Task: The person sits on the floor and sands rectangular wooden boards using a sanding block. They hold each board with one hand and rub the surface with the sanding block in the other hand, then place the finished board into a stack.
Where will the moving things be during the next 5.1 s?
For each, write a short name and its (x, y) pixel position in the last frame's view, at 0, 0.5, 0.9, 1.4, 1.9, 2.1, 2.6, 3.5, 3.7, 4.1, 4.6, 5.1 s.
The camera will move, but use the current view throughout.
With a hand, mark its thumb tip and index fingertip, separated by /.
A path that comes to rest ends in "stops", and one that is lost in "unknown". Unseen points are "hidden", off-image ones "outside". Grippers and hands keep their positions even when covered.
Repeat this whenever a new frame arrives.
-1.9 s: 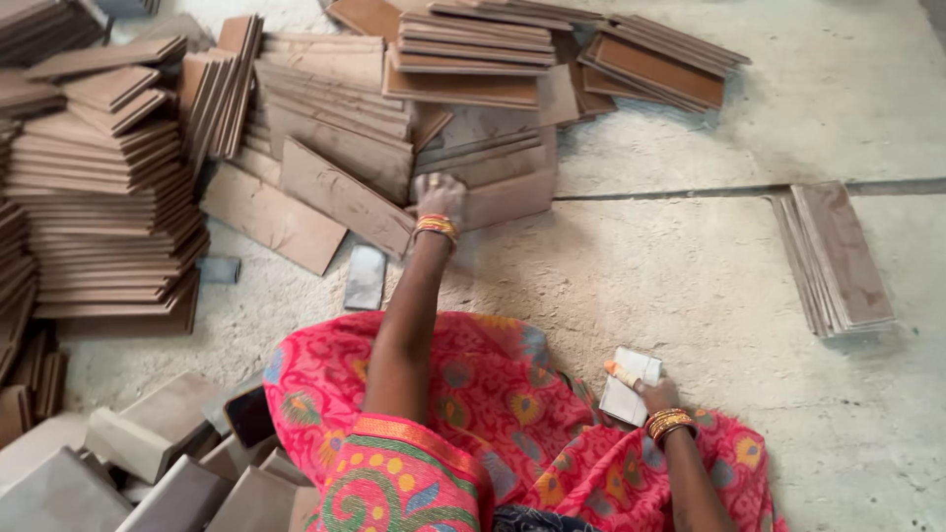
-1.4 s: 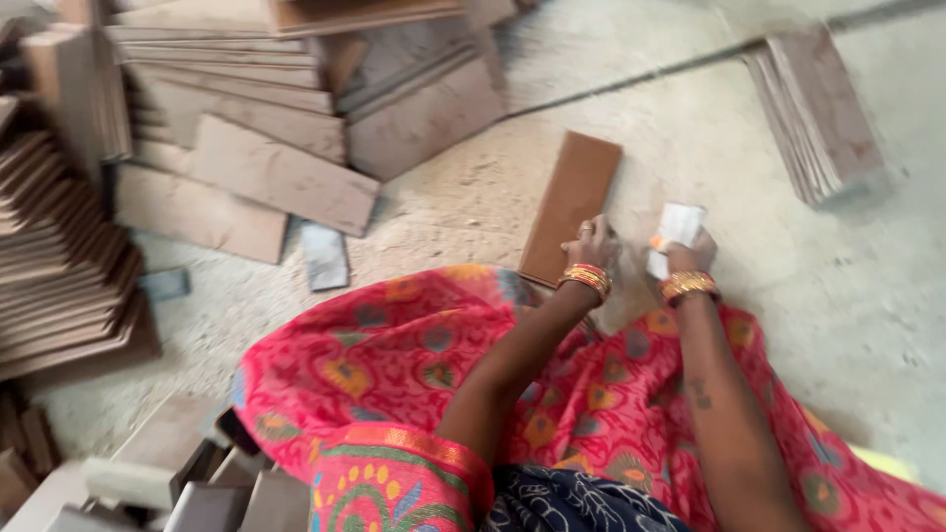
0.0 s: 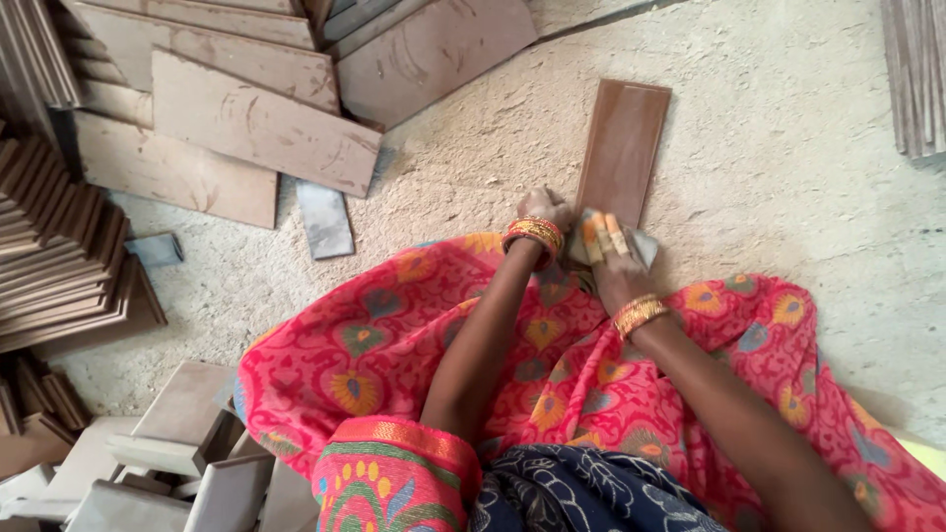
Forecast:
brown rectangular wooden board: (621, 166) (623, 179) (622, 169) (615, 189) (615, 189) (615, 189) (616, 191) (604, 196) (604, 193) (605, 186) (607, 183) (612, 177)
white-grey sanding block: (612, 245) (631, 144) (633, 135) (612, 262) (615, 205) (626, 268) (674, 203) (630, 298) (664, 284) (649, 252) (679, 123) (637, 261)
left hand: (579, 201)/(566, 208) (581, 235)/(581, 207) (594, 255)/(589, 238) (594, 338)/(585, 334) (570, 305)/(573, 281) (561, 272)/(562, 230) (586, 271)/(580, 207) (577, 275)/(577, 205) (579, 291)/(573, 209) (596, 298)/(571, 212) (593, 284)/(581, 203) (581, 290)/(551, 199)
right hand: (608, 230)/(576, 192) (604, 137)/(593, 96) (604, 129)/(597, 92) (590, 291)/(592, 267) (586, 226)/(590, 197) (592, 281)/(595, 233) (650, 202)/(646, 154) (609, 302)/(608, 267) (635, 290)/(638, 258) (628, 253)/(619, 216) (655, 118)/(647, 75) (625, 272)/(598, 237)

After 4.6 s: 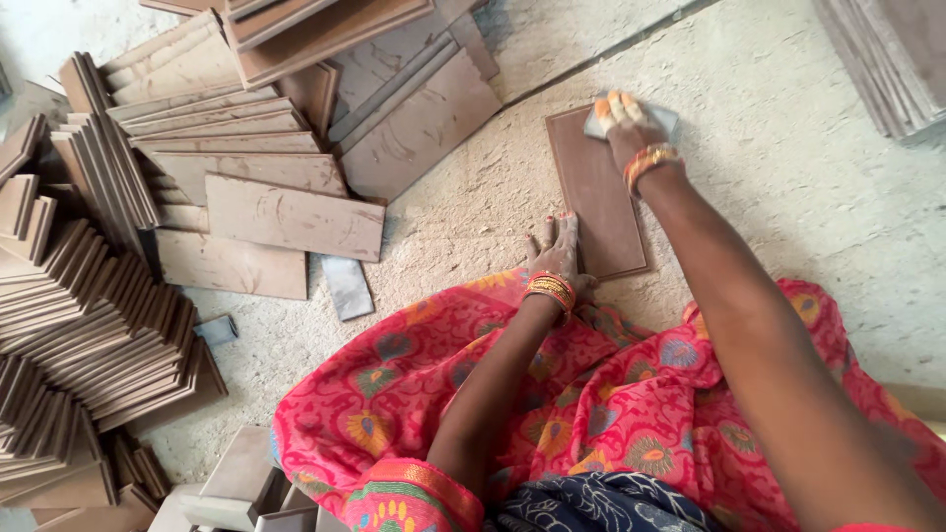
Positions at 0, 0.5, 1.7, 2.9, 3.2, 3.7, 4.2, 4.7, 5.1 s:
brown rectangular wooden board: (597, 192) (605, 187) (605, 187) (613, 205) stops
white-grey sanding block: (631, 120) (628, 254) (640, 293) (626, 136) (612, 181) (662, 301) (655, 188) (620, 200) (639, 285)
left hand: (595, 286)/(568, 211) (585, 293)/(541, 214) (565, 292)/(544, 209) (606, 297)/(564, 196) (596, 301)/(564, 201) (603, 320)/(575, 223) (608, 321)/(575, 223) (597, 314)/(570, 219) (572, 307)/(546, 221)
right hand: (608, 120)/(593, 86) (619, 267)/(586, 237) (620, 304)/(593, 273) (605, 130)/(588, 92) (587, 185)/(568, 146) (647, 316)/(624, 285) (636, 191)/(613, 161) (605, 196)/(575, 166) (624, 296)/(597, 267)

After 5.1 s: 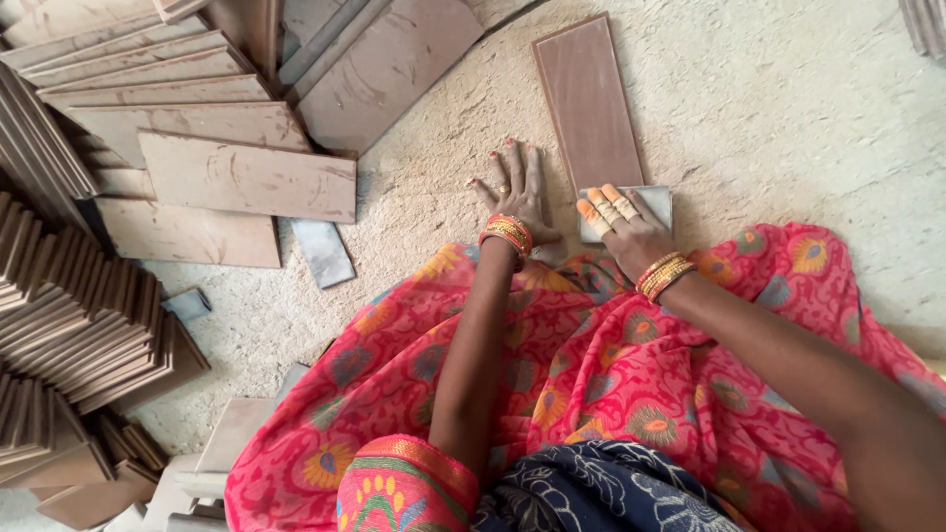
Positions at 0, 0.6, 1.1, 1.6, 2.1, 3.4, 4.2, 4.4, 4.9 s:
brown rectangular wooden board: (590, 118) (590, 118) (590, 118) (590, 118) (596, 130) (601, 124) (616, 131) (616, 131) (605, 115)
white-grey sanding block: (625, 213) (583, 48) (632, 236) (618, 255) (656, 217) (624, 118) (651, 207) (659, 235) (649, 46)
left hand: (556, 239)/(527, 147) (580, 247)/(535, 144) (571, 252)/(533, 148) (565, 250)/(535, 150) (610, 252)/(560, 161) (612, 246)/(558, 157) (548, 134)/(494, 65) (535, 137)/(485, 41) (619, 222)/(597, 138)
right hand: (610, 225)/(581, 195) (558, 54)/(531, 22) (613, 240)/(591, 210) (594, 259)/(583, 227) (643, 230)/(623, 200) (597, 123)/(579, 106) (620, 208)/(602, 172) (631, 239)/(615, 207) (631, 51)/(604, 12)

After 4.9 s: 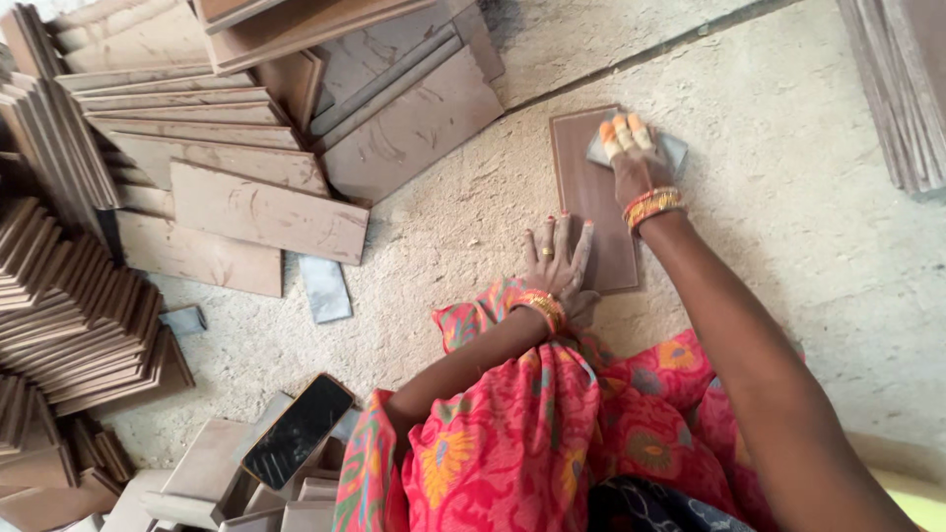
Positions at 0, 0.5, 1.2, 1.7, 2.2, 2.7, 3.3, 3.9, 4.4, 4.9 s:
brown rectangular wooden board: (594, 199) (599, 176) (601, 183) (601, 183) (601, 183) (601, 183) (601, 183) (571, 192) (568, 190) (575, 194)
white-grey sanding block: (639, 148) (634, 174) (610, 273) (596, 131) (616, 247) (656, 151) (757, 253) (637, 280) (620, 277) (624, 246)
left hand: (598, 299)/(584, 220) (587, 278)/(561, 202) (542, 253)/(527, 202) (528, 255)/(526, 209) (537, 255)/(536, 212) (545, 242)/(540, 216) (537, 241)/(533, 211) (549, 255)/(553, 206) (559, 281)/(569, 185) (574, 310)/(577, 195)
right hand: (622, 150)/(601, 113) (617, 176)/(603, 150) (590, 302)/(573, 266) (572, 143)/(554, 121) (598, 256)/(573, 233) (637, 147)/(623, 114) (774, 243)/(780, 239) (615, 281)/(635, 277) (617, 282)/(633, 265) (619, 252)/(636, 237)

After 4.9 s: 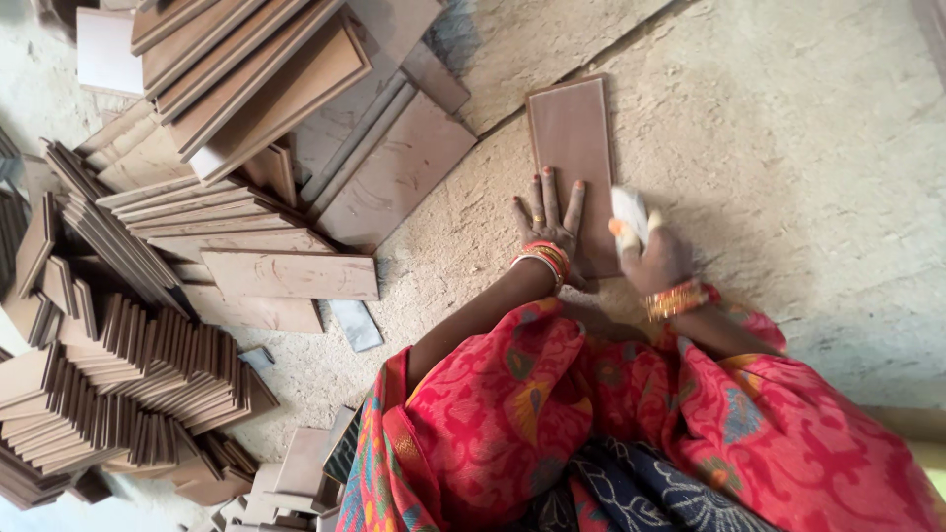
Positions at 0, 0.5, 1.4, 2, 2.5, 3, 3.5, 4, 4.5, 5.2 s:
white-grey sanding block: (631, 222) (631, 103) (650, 265) (648, 283) (645, 291) (643, 291) (615, 158) (626, 189) (617, 74) (614, 127)
right hand: (626, 229)/(644, 211) (623, 105)/(647, 85) (634, 265)/(660, 255) (635, 281)/(661, 279) (631, 286)/(650, 274) (631, 289)/(655, 280) (607, 153)/(628, 135) (610, 177)/(642, 162) (609, 79)/(634, 65) (600, 124)/(623, 109)

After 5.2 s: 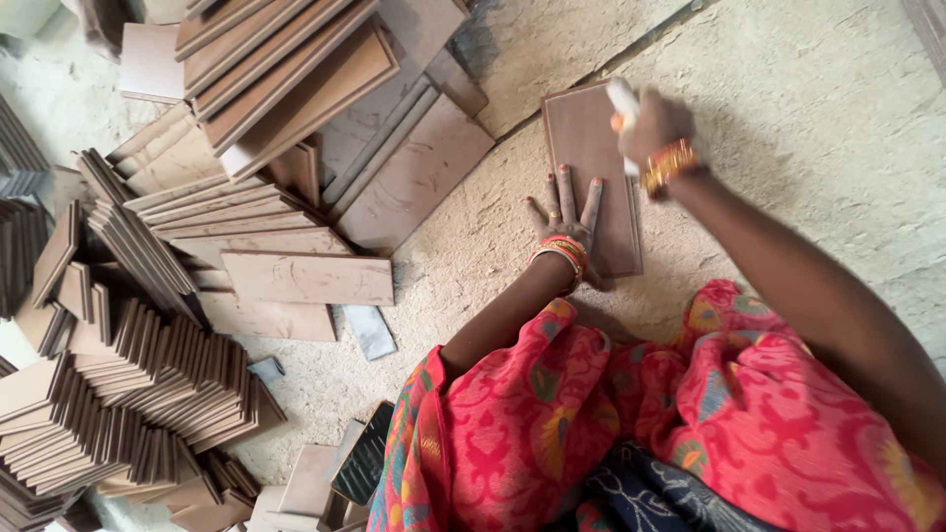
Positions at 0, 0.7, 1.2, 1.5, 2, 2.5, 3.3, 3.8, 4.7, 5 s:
brown rectangular wooden board: (593, 180) (592, 182) (590, 182) (589, 179) (583, 184) (558, 206) stops
white-grey sanding block: (627, 124) (647, 210) (627, 122) (649, 249) (711, 224) (670, 210) (663, 196) (677, 211) (639, 150) (673, 218)
left hand: (601, 293)/(593, 176) (605, 296)/(593, 178) (598, 295)/(591, 177) (617, 267)/(591, 167) (586, 263)/(591, 171) (594, 252)/(571, 182) (597, 249)/(576, 185) (597, 248)/(577, 182) (596, 251)/(575, 185) (593, 248)/(576, 177)
right hand: (613, 121)/(636, 106) (644, 207)/(658, 198) (615, 114)/(632, 100) (648, 249)/(661, 237) (691, 215)/(728, 195) (682, 208)/(689, 172) (670, 185)/(671, 167) (693, 202)/(692, 184) (650, 145)/(656, 129) (680, 216)/(695, 200)

